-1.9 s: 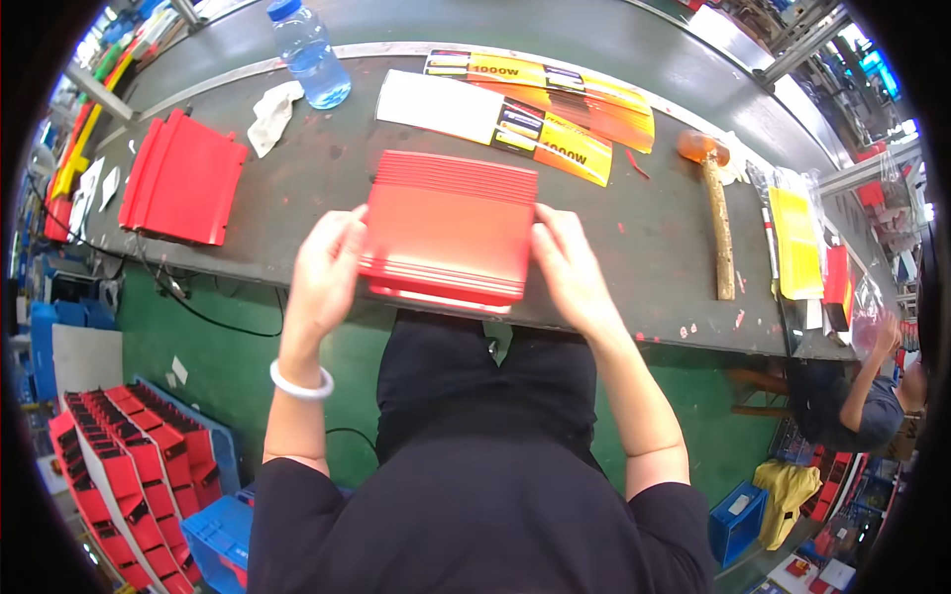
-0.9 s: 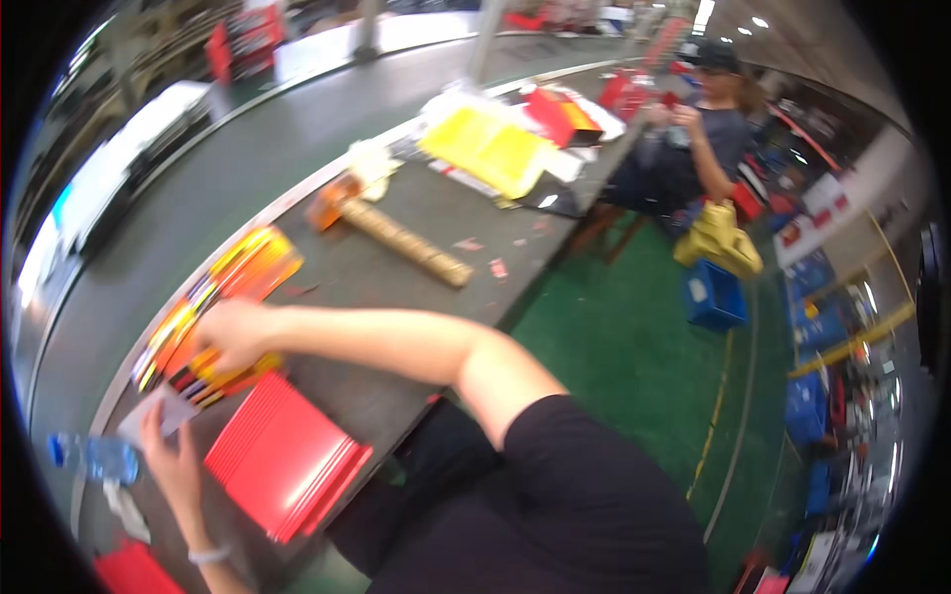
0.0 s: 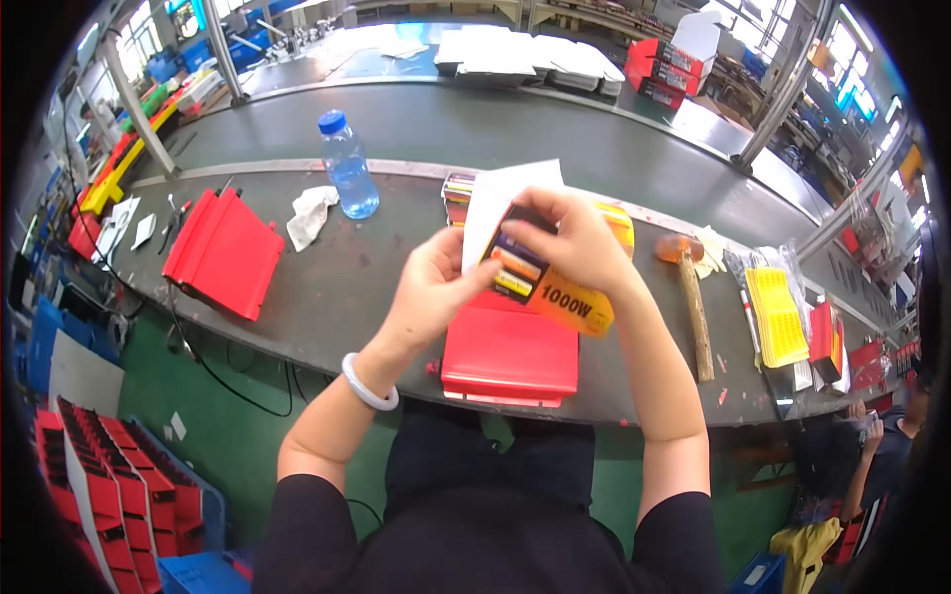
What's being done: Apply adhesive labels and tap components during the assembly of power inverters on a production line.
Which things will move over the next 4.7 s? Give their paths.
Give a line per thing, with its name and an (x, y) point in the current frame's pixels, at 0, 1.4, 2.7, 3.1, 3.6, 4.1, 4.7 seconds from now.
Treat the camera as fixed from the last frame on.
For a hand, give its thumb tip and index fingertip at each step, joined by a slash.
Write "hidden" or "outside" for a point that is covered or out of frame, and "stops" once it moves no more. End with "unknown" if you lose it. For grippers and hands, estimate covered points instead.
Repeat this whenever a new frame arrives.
orange 1000W adhesive label: (550, 282) (462, 194) (651, 282) (677, 316) (657, 308) (674, 266) (532, 258)
white label backing sheet: (502, 200) (429, 208) hidden hidden hidden hidden hidden
left hand: (495, 261)/(502, 246) (455, 255)/(466, 244) (360, 308)/(370, 299) (373, 352)/(378, 340) (356, 352)/(349, 336) (397, 460)/(445, 438) (477, 267)/(503, 247)
right hand: (508, 231)/(507, 219) (478, 252)/(482, 237) (696, 293)/(673, 265) (717, 325)/(694, 299) (701, 309)/(674, 284) (719, 287)/(716, 275) (605, 283)/(611, 254)

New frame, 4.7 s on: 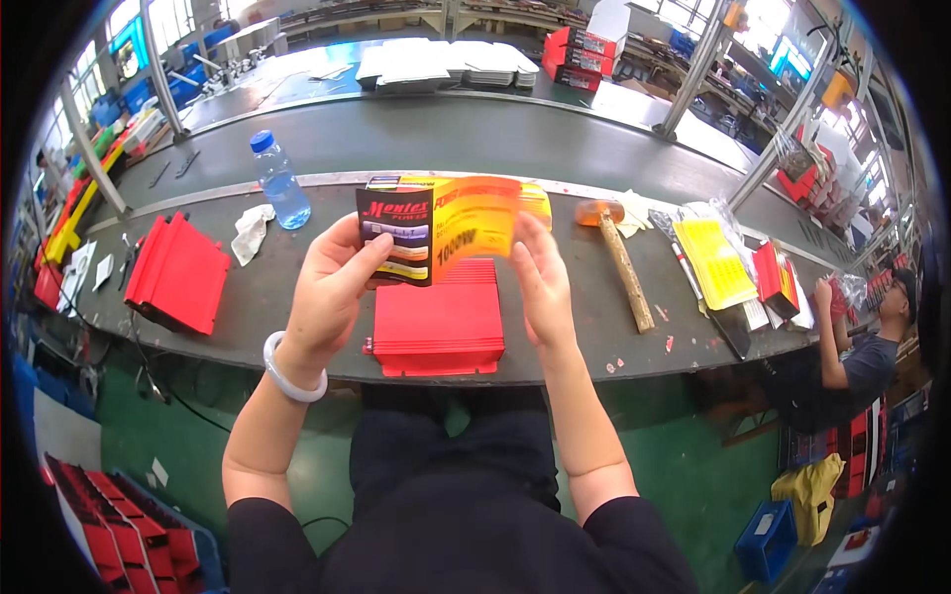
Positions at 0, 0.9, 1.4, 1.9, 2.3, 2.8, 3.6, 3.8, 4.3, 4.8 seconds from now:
orange 1000W adhesive label: (438, 230) (453, 260) (447, 273) (452, 310) stops
left hand: (380, 236)/(401, 217) (365, 272)/(365, 264) (369, 273)/(370, 272) (378, 308)/(378, 313) (387, 315)/(384, 321) stops
right hand: (510, 243)/(515, 218) (523, 277)/(528, 268) (539, 272)/(542, 267) (520, 316)/(523, 317) stops

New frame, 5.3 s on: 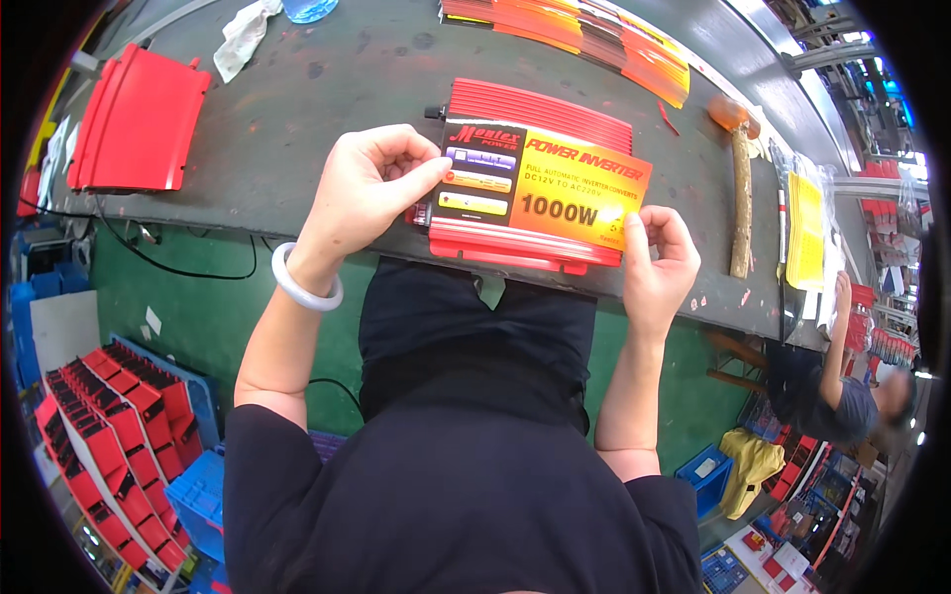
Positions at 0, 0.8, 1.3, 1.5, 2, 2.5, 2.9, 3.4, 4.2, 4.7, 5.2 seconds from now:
left hand: (443, 164)/(438, 171) (441, 164)/(437, 170) (441, 164)/(438, 168) (441, 164)/(437, 168) (441, 168)/(431, 171) (440, 168)/(434, 142) (448, 215)/(458, 137) (450, 208)/(464, 130) (382, 182)/(363, 129) (466, 204)/(425, 121) (405, 186)/(370, 141)
right hand: (631, 217)/(633, 225) (628, 215)/(630, 224) (627, 214)/(628, 223) (626, 214)/(627, 223) (620, 215)/(623, 222) (620, 218)/(636, 210) (438, 249)/(464, 151) (597, 250)/(648, 180) (537, 270)/(569, 186) (583, 240)/(635, 179) (582, 227)/(626, 169)

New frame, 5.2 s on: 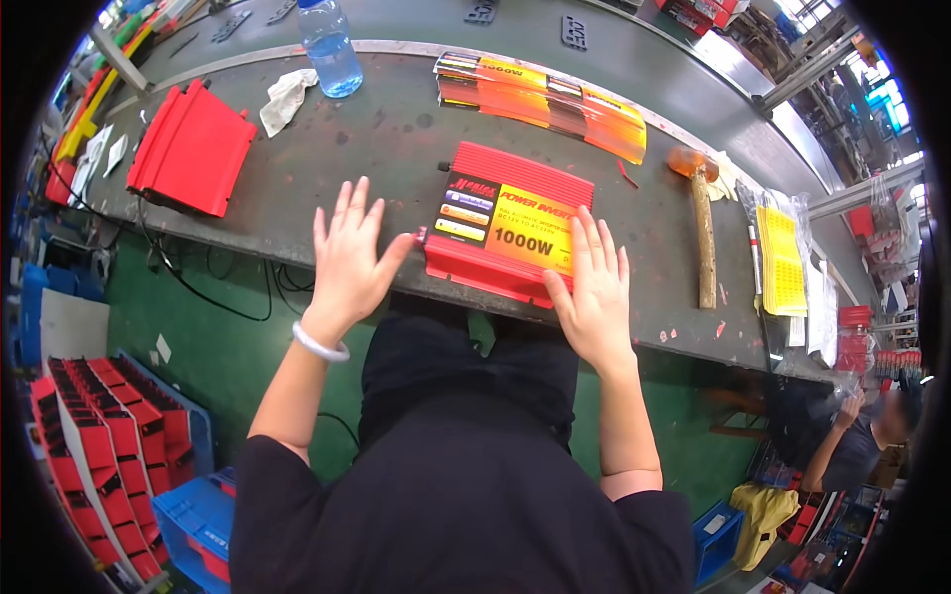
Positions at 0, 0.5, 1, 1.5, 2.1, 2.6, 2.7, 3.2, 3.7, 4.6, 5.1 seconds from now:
red power inverter: (508, 226) (519, 225) (543, 220) (718, 254) (827, 298) stops
red power inverter: (201, 151) (201, 151) (201, 151) (201, 151) (201, 151) (201, 151) (201, 151) (219, 149) (226, 115) (522, 236) (528, 238)
orange 1000W adhesive label: (507, 224) (518, 224) (525, 238) (706, 249) (832, 311) hidden hidden hidden hidden hidden hidden
left hand: (406, 235)/(381, 198) (431, 187)/(449, 186) (451, 244)/(442, 200) (530, 223)/(545, 182) (452, 175)/(444, 135) (240, 148)/(189, 143) (182, 172)/(133, 199) (199, 182)/(199, 188) (202, 216)/(208, 197) (446, 258)/(413, 166) (459, 255)/(432, 176)
right hand: (550, 269)/(585, 217) (594, 236)/(580, 238) (570, 272)/(613, 221) (742, 310)/(731, 283) (829, 290)/(825, 284) (787, 183)/(785, 176) (808, 203)/(809, 195) (444, 124)/(444, 69) (239, 161)/(256, 108) (596, 224)/(587, 232) (603, 196)/(598, 206)

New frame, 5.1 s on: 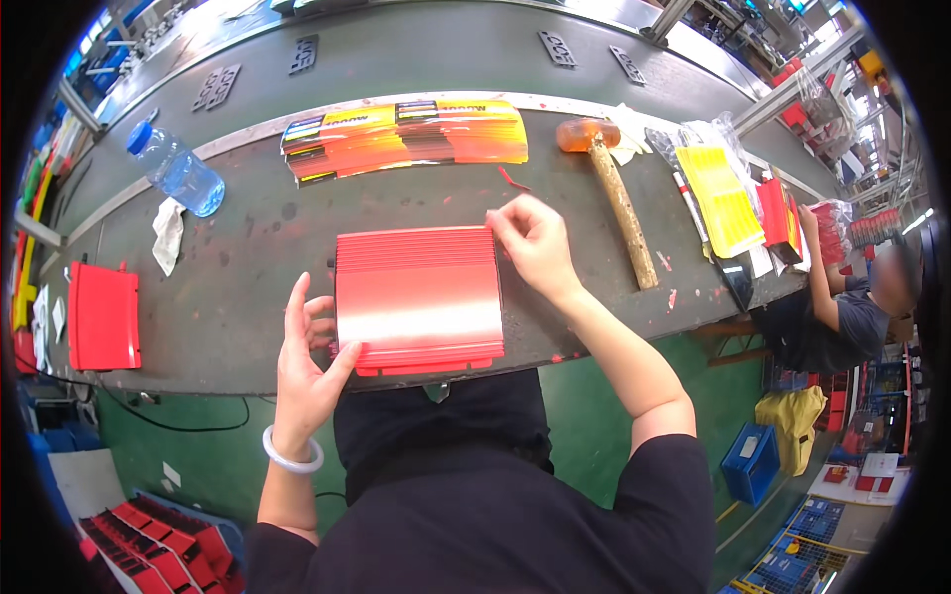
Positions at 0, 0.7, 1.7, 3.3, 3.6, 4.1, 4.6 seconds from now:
orange 1000W adhesive label: (340, 123) (340, 123) (343, 131) (346, 143) (337, 146) (352, 146) (562, 60)
backing sheet with 1000W label: (398, 114) (398, 114) (395, 121) (404, 112) (393, 115) (411, 116) (384, 149)
left hand: (358, 344)/(304, 274) (369, 357)/(305, 284) (298, 170)/(308, 171) (339, 188)/(349, 181) (334, 187)/(343, 181) (333, 179)/(338, 180) (262, 172)/(259, 172)
right hand: (492, 213)/(491, 223) (509, 205)/(504, 212) (417, 139)/(413, 127) (350, 186)/(359, 181) (344, 184)/(347, 178) (371, 142)/(375, 142) (601, 79)/(582, 67)

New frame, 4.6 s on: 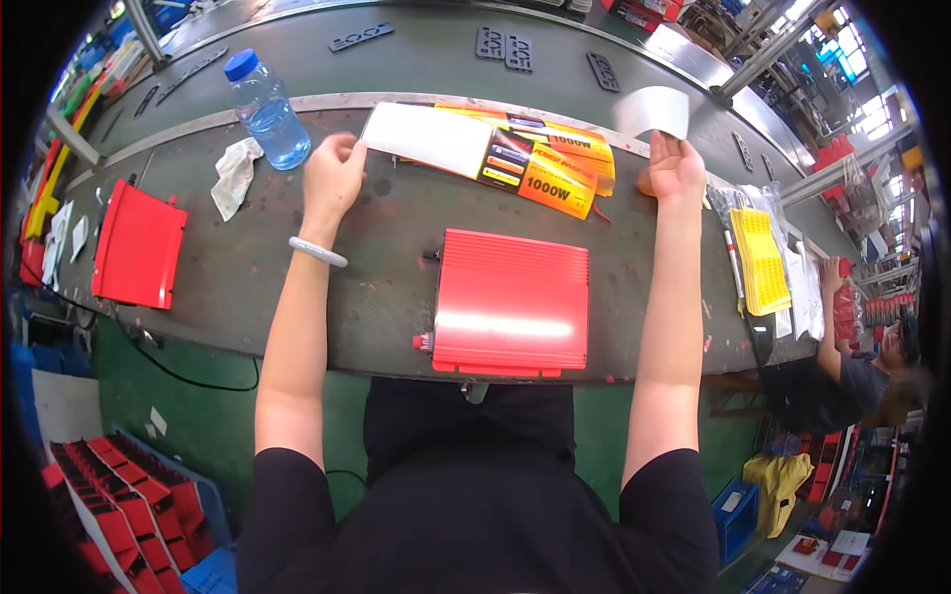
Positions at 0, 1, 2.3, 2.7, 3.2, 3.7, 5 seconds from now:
orange 1000W adhesive label: (654, 113) (516, 171) (618, 222) (623, 215) (601, 235) (568, 245) (526, 307)
left hand: (360, 142)/(353, 141) (458, 173)/(485, 154) (432, 217)/(466, 189) (449, 189)/(460, 168) (469, 207)/(480, 196) (446, 232)/(447, 216) (442, 297)/(438, 294)
right hand: (684, 139)/(670, 124) (600, 174)/(577, 166) (644, 240)/(639, 220) (659, 225)/(650, 212) (707, 247)/(700, 229) (659, 257)/(672, 246) (604, 317)/(610, 308)

